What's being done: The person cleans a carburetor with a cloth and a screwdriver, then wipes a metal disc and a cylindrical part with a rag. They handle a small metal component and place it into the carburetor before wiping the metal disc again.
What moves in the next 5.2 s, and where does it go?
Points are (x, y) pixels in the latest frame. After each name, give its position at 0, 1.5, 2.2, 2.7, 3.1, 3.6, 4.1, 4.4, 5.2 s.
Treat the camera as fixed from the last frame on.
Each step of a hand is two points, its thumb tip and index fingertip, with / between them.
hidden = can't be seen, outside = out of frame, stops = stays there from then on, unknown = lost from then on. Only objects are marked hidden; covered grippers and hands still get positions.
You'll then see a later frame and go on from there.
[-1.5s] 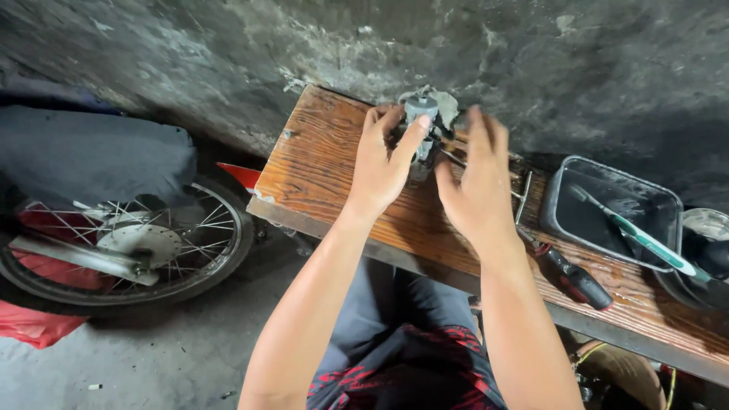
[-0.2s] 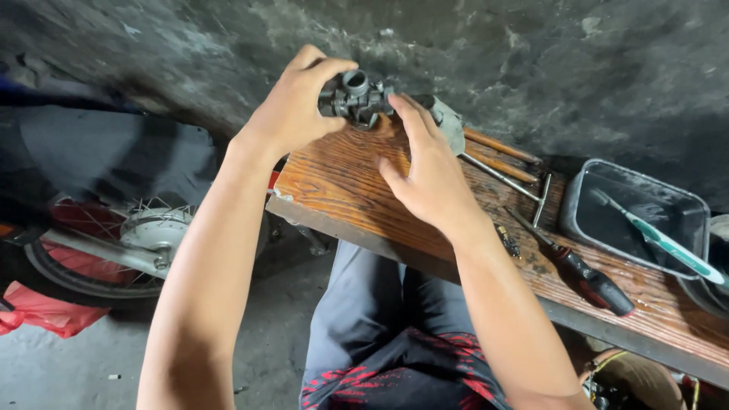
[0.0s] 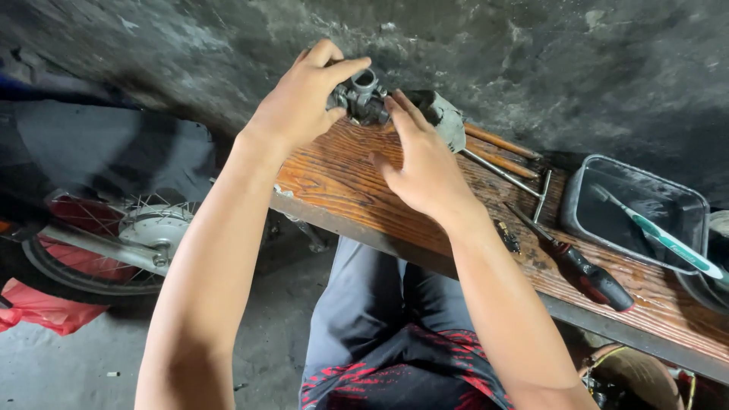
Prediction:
metal pulley disc with hub: (714, 260) (714, 260) (676, 250) (674, 251) (696, 255) (722, 257) (728, 243) outside (503, 198)
dark cylindrical sleeve: hidden outside outside outside outside outside outside outside (564, 182)
left hand: (340, 115)/(367, 61) outside outside outside outside outside outside outside (537, 261)/(480, 171)
right hand: (370, 157)/(386, 98) outside outside outside outside outside outside outside (560, 187)/(566, 193)

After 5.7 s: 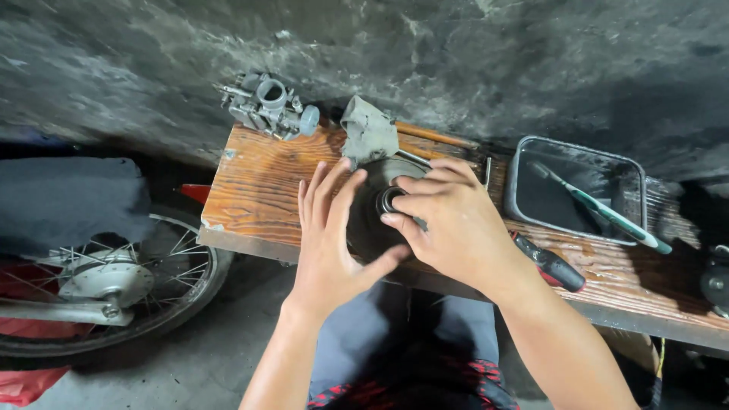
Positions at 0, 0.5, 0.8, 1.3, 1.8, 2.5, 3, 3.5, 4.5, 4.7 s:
metal pulley disc with hub: (390, 207) (399, 212) (401, 212) (401, 212) (401, 220) (401, 220) (395, 215) (387, 214) (402, 212) (405, 209)
dark cylindrical sleeve: (391, 203) (396, 199) (396, 199) (396, 200) (406, 162) (450, 140) (441, 142) stops
left hand: (407, 251)/(362, 177) (413, 219)/(395, 168) (412, 218)/(393, 167) (411, 225)/(395, 181) (423, 186)/(410, 139) (466, 162)/(464, 129) (421, 132)/(429, 118) (332, 211)/(331, 185) (422, 238)/(409, 241) (422, 231)/(405, 248)
right hand: (386, 218)/(400, 216) (464, 228)/(465, 211) (458, 236)/(460, 222) (435, 250)/(440, 232) (431, 254)/(437, 240) (447, 249)/(449, 239) (387, 229)/(401, 206) (387, 210)/(396, 213) (441, 226)/(438, 228) (441, 222)/(449, 222)

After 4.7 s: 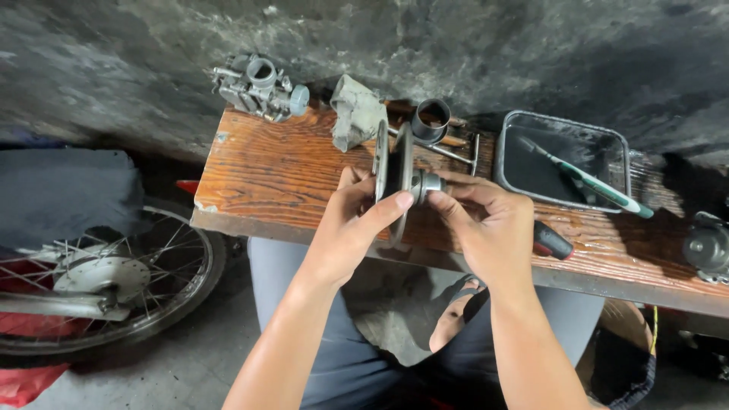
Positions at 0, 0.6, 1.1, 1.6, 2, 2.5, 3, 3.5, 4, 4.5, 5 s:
grey metal carburetor: (260, 89) (260, 89) (260, 89) (260, 89) (260, 89) (260, 89) (260, 89) (260, 89) (260, 89) (260, 93) (267, 107)
metal pulley disc with hub: (396, 182) (397, 175) (399, 179) (395, 166) (395, 164) (398, 175) (367, 183) (363, 189) (381, 181) stops
left hand: (413, 196)/(397, 217) (418, 191)/(406, 210) (424, 193)/(404, 204) (417, 182)/(389, 203) (421, 183)/(383, 199) (413, 199)/(387, 208) (383, 219)/(374, 195) (337, 223)/(287, 177) (296, 123)/(241, 45) (282, 117)/(252, 70) (303, 127)/(264, 84)
right hand: (432, 193)/(440, 193) (414, 175)/(416, 169) (437, 159)/(439, 155) (434, 196)/(446, 190) (458, 175)/(453, 169) (439, 180)/(435, 168) (408, 177)/(408, 153) (368, 192)/(379, 174) (448, 216)/(450, 202) (469, 203)/(474, 189) (479, 194)/(481, 179)

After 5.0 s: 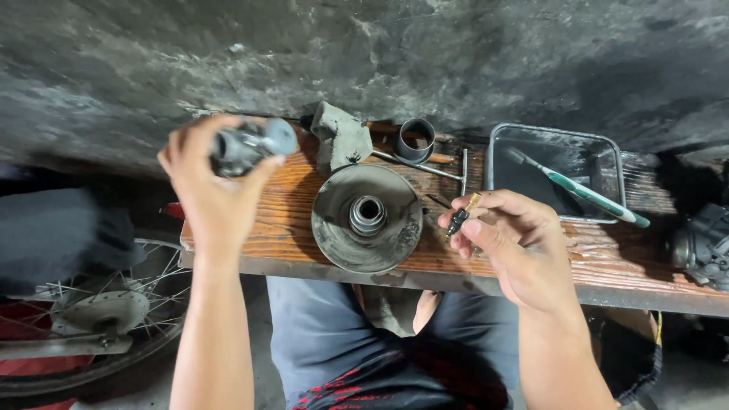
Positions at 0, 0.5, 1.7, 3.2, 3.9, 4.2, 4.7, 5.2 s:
grey metal carburetor: (245, 147) (275, 145) (254, 146) stops
small black and brass plunger: (461, 215) (428, 183) hidden (394, 164) (333, 136) (349, 147) (385, 174) (377, 177)
grey rag: (341, 137) (341, 137) (382, 144) (430, 140) (351, 111) (357, 138) stops
left hand: (284, 163)/(239, 126) (308, 166)/(263, 114) (350, 126)/(366, 177) (403, 165)/(410, 162) (313, 147)/(329, 140) (332, 160)/(340, 142) (376, 189)/(366, 166) (370, 194)/(356, 188)
right hand: (469, 226)/(470, 211) (432, 197)/(432, 176) (380, 171)/(394, 160) (450, 131)/(442, 117) (370, 145)/(367, 138) (381, 141)/(362, 122) (407, 164)/(400, 156) (383, 184)/(377, 169)

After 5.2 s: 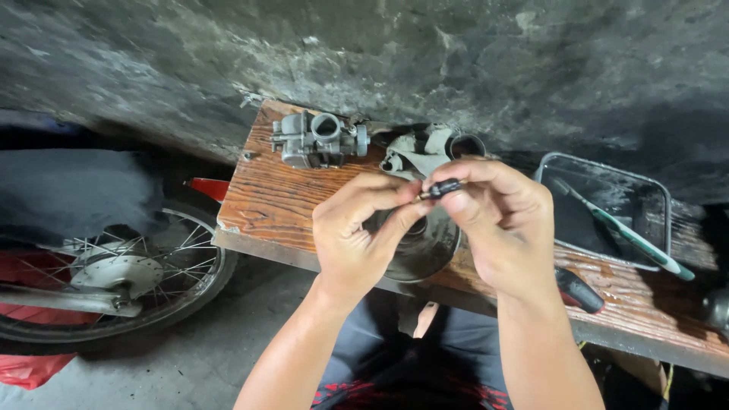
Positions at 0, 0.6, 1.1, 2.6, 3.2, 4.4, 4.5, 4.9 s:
grey metal carburetor: (318, 138) (318, 138) (326, 140) (445, 207) (468, 204) (483, 207) (480, 210) (459, 223)
small black and brass plunger: (440, 189) (471, 197) (496, 209) (480, 221) (497, 218) (506, 224) (503, 226) (489, 239)
left hand: (427, 205)/(416, 197) (408, 188)/(386, 157) (332, 175)/(331, 115) (440, 235)/(447, 162) (450, 231)/(477, 153) (465, 245)/(492, 158) (456, 242)/(485, 161) (445, 250)/(462, 172)
right hand: (447, 197)/(441, 181) (490, 199)/(472, 180) (516, 215)/(503, 195) (494, 230)/(493, 213) (506, 226)/(509, 214) (511, 241)/(514, 221) (501, 245)/(506, 222) (476, 257)/(491, 227)

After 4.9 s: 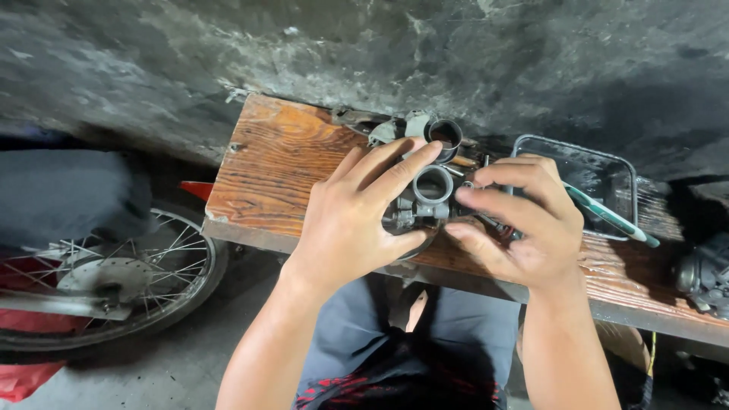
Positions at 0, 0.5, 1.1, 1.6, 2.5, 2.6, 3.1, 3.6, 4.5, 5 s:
grey metal carburetor: (434, 196) (434, 212) (491, 187) (498, 186) (471, 188) (466, 187) (446, 182) (453, 173) (489, 176) (500, 172)
small black and brass plunger: (462, 210) (472, 220) (474, 165) (472, 160) (443, 156) (436, 156) (414, 156) (424, 146) (465, 145) (475, 147)
left hand: (425, 226)/(434, 147) (445, 253)/(431, 160) (467, 219)/(439, 143) (484, 172)/(464, 166) (444, 174)/(437, 163) (427, 168)/(433, 165) (424, 176)/(402, 160) (430, 162)/(414, 154) (460, 160)/(454, 153) (462, 147)/(462, 153)
right hand: (451, 227)/(464, 198) (459, 233)/(473, 201) (497, 232)/(543, 156) (487, 230)/(539, 164) (467, 223)/(506, 157) (463, 220)/(501, 153) (442, 220)/(480, 151) (447, 212)/(489, 145) (476, 214)/(527, 158) (488, 211)/(538, 156)

